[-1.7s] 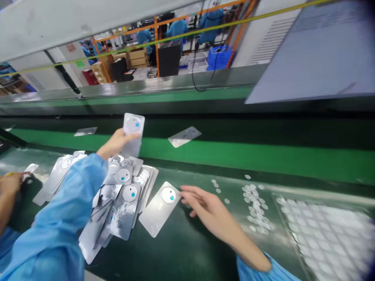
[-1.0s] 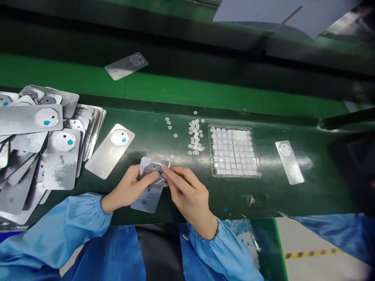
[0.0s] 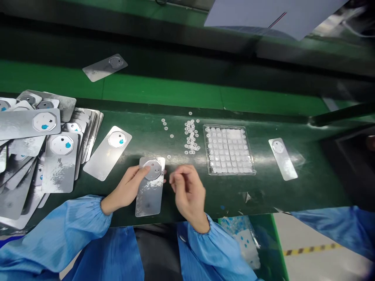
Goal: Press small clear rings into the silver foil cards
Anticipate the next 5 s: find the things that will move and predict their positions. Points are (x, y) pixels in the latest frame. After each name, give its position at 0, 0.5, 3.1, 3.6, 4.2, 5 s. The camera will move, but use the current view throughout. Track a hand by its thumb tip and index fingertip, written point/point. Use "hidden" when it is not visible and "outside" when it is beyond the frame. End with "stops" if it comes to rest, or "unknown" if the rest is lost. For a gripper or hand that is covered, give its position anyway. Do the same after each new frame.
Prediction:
silver foil card: (150, 187) (177, 189) hidden hidden hidden hidden
silver foil card: (107, 153) (107, 153) (107, 153) (113, 153) (145, 172) (145, 177)

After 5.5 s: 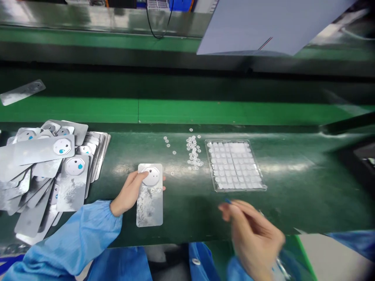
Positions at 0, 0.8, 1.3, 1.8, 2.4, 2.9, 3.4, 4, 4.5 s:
silver foil card: (150, 195) (218, 206) (226, 204) (287, 165) (295, 172) stops
silver foil card: (73, 183) (73, 183) (73, 183) (73, 183) (73, 183) (74, 189) (155, 201) (152, 202) (152, 206)
left hand: (154, 171)/(161, 174) (255, 198)/(241, 191) (286, 207)/(258, 195) (329, 170)/(314, 161) (219, 213)/(231, 190) (84, 183)/(61, 168) (153, 192)/(156, 184) (163, 188)/(163, 179) (156, 188)/(167, 181)
right hand: (228, 209)/(230, 207) (257, 220)/(253, 215) (302, 253)/(293, 253) (246, 228)/(249, 229) (250, 251)/(245, 255) unknown

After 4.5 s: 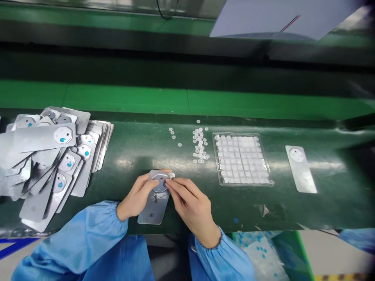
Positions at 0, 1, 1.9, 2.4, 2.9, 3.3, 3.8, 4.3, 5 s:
silver foil card: (155, 197) (165, 199) (161, 194) (164, 209) (161, 203) (161, 200) (163, 203) (160, 196) (196, 71)
silver foil card: (46, 138) (46, 138) (46, 138) (46, 138) (46, 138) (46, 138) (46, 138) (46, 138) (57, 134)
left hand: (160, 180)/(171, 174) (161, 170)/(165, 169) (160, 174)/(149, 151) (174, 191)/(176, 193) (174, 191)/(174, 185) (171, 192)/(172, 174) (169, 192)/(149, 154) (168, 174)/(161, 161) (70, 153)/(58, 121)
right hand: (171, 186)/(163, 181) (284, 228)/(280, 222) (176, 219)/(173, 220) (174, 190)/(172, 191) (175, 190)/(172, 195) (174, 189)/(171, 193) (170, 187)/(170, 195) (164, 197)/(163, 197) (155, 157)/(152, 158)

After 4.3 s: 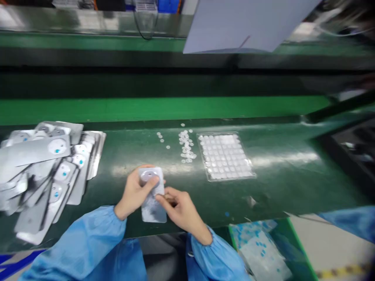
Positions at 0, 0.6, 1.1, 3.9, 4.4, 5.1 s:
silver foil card: (153, 194) (113, 85) stops
silver foil card: (39, 151) (39, 148) (117, 173) hidden (295, 158) (295, 158)
silver foil card: hidden hidden hidden (68, 126) (152, 164) (142, 193)
left hand: (160, 175)/(155, 164) (70, 162)/(59, 133) unknown
right hand: (159, 196)/(159, 198) (147, 160)/(146, 162) (121, 190)/(122, 188) unknown

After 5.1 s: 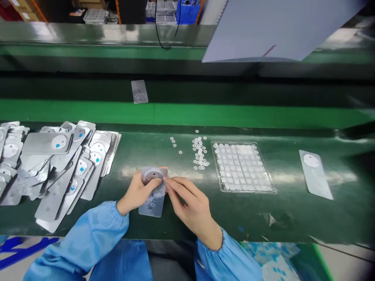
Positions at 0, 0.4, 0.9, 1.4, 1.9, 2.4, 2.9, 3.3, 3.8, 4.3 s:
silver foil card: (153, 193) (154, 197) (155, 198) (176, 196) (311, 214) (319, 201) (326, 189) (331, 179) stops
silver foil card: (46, 144) (46, 144) (46, 144) (44, 147) (43, 150) (41, 154) (63, 137) (148, 196) (158, 207) (160, 206)
left hand: (164, 178)/(167, 171) (156, 178)/(167, 172) (155, 174)/(166, 176) (190, 181)/(184, 178) (244, 218)/(231, 184) (68, 158)/(59, 134) (79, 153)/(75, 139) (158, 182)/(158, 179) (155, 185)/(157, 185) (159, 183)/(163, 185)
right hand: (172, 187)/(160, 177) (167, 183)/(159, 180) (200, 189)/(197, 193) (317, 264)/(299, 250) (343, 216)/(328, 218) unknown

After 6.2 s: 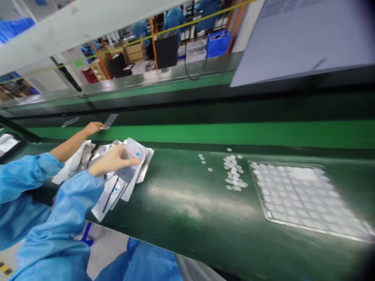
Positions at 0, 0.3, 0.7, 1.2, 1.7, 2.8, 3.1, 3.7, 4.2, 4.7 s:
silver foil card: hidden (204, 215) (215, 218) (212, 222) (207, 222) outside stops

